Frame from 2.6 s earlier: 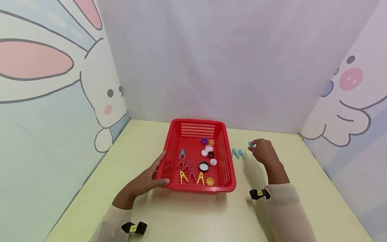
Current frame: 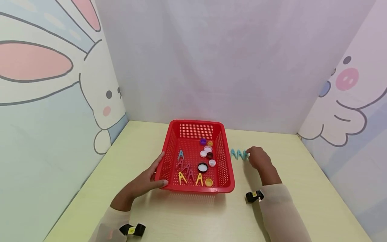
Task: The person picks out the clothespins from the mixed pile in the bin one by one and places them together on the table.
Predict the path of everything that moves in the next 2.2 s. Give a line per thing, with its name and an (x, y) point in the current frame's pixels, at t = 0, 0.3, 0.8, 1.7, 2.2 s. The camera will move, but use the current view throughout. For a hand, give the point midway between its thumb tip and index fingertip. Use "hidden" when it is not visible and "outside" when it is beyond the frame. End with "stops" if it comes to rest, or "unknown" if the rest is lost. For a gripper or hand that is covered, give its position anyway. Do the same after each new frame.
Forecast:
right hand: (252, 156) (252, 153) (249, 147) (232, 122) unknown

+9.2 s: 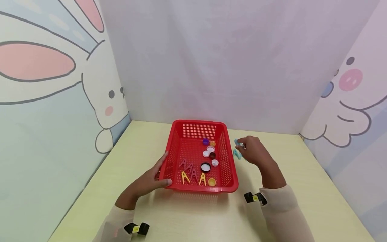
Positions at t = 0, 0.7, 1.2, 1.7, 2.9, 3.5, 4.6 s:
teal clothespin: (238, 143) (238, 154) (238, 160) (238, 163) stops
right hand: (237, 147) (239, 159) (238, 164) (237, 167) (237, 166) (236, 168) (241, 162)

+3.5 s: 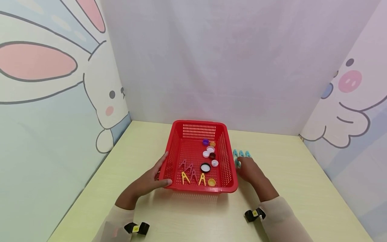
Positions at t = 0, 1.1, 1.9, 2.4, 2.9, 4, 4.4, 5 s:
right hand: (236, 168) (241, 162) (233, 157) (208, 171) (202, 179) (204, 189) (204, 189) (203, 185)

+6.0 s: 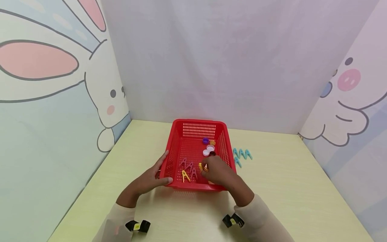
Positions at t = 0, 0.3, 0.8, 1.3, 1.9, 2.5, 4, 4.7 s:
yellow clothespin: (201, 167) (202, 165) (204, 157) (219, 149) (238, 149) (247, 154) (245, 162) (244, 161)
right hand: (200, 175) (200, 172) (203, 167) (220, 157) (237, 154) (247, 158) (244, 168) (244, 169)

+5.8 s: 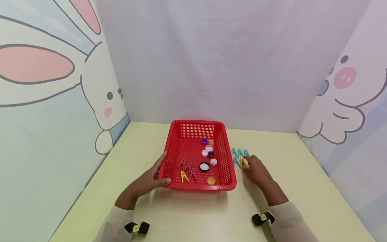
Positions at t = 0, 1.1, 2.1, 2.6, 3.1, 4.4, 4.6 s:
right hand: (245, 166) (235, 155) (196, 169) (191, 179) (188, 185) stops

